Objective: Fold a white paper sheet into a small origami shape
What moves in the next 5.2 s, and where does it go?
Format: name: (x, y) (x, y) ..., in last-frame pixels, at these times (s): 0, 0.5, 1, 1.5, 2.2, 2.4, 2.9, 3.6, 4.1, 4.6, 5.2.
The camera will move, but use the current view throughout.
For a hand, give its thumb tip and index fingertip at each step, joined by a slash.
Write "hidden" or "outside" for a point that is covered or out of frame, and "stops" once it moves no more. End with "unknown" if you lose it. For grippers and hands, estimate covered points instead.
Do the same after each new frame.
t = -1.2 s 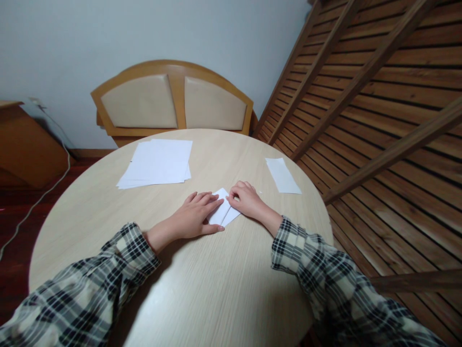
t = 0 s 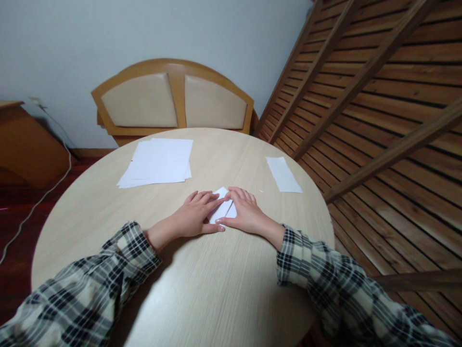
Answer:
right hand: (218, 222)/(224, 200) (219, 218)/(226, 196) (226, 204)/(233, 191) (229, 199)/(232, 201) (228, 199)/(231, 201) (225, 204)/(230, 200) (224, 206)/(233, 195) (230, 199)/(233, 196) (237, 195)/(233, 193) (216, 221)/(222, 188) (231, 196)/(236, 179)

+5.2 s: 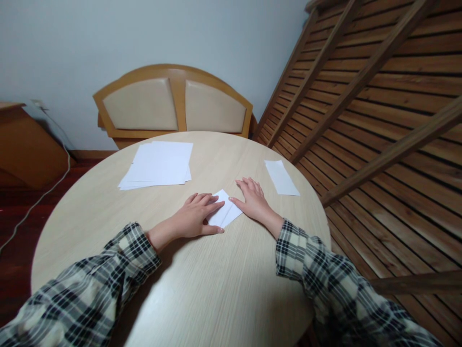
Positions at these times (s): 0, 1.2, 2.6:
left hand: (222, 232)/(224, 203) (206, 217)/(215, 207) (205, 208)/(209, 205)
right hand: (231, 198)/(236, 182) (226, 207)/(221, 203) (229, 211)/(225, 210)

